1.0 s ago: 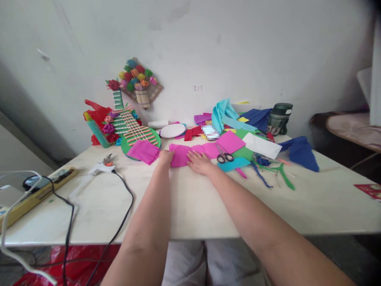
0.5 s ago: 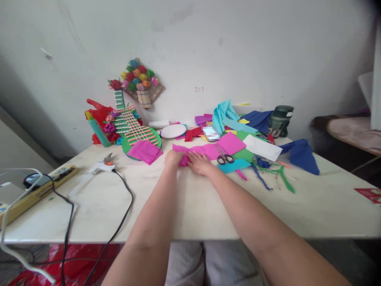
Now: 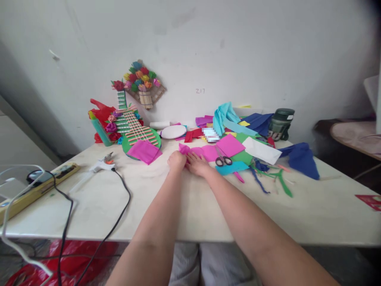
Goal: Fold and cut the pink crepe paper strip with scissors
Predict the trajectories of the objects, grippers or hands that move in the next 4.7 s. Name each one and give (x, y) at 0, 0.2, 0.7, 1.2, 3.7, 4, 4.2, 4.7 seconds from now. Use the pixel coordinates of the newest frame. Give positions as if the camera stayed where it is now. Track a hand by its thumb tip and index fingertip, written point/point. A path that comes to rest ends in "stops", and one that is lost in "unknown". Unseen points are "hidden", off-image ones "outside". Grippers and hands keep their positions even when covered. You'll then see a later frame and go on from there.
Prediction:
pink crepe paper strip: (205, 152) (206, 151) (206, 152) (207, 151) hidden hidden (195, 151) (193, 151)
black-handled scissors: (222, 159) (222, 159) (222, 159) (222, 159) (214, 152) (207, 152) (204, 153) (202, 156)

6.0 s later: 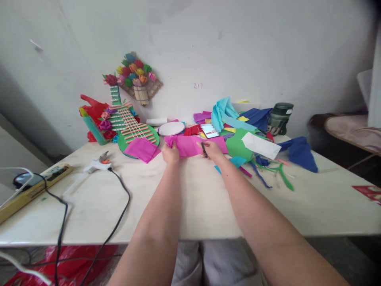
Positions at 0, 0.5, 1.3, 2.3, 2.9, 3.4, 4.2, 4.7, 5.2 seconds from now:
black-handled scissors: (204, 149) (207, 156) (195, 158) (193, 157) stops
right hand: (197, 142)/(199, 146) (205, 150)/(201, 164) (188, 154)/(189, 160) (186, 151)/(188, 159) (185, 151)/(187, 159) stops

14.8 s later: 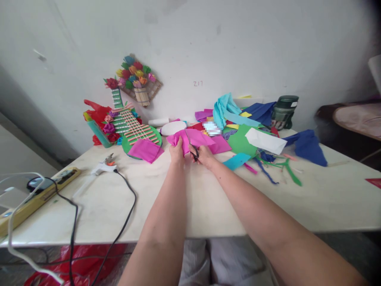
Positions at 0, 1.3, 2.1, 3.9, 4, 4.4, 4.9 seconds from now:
pink crepe paper strip: (193, 137) (187, 142) hidden hidden (187, 142) stops

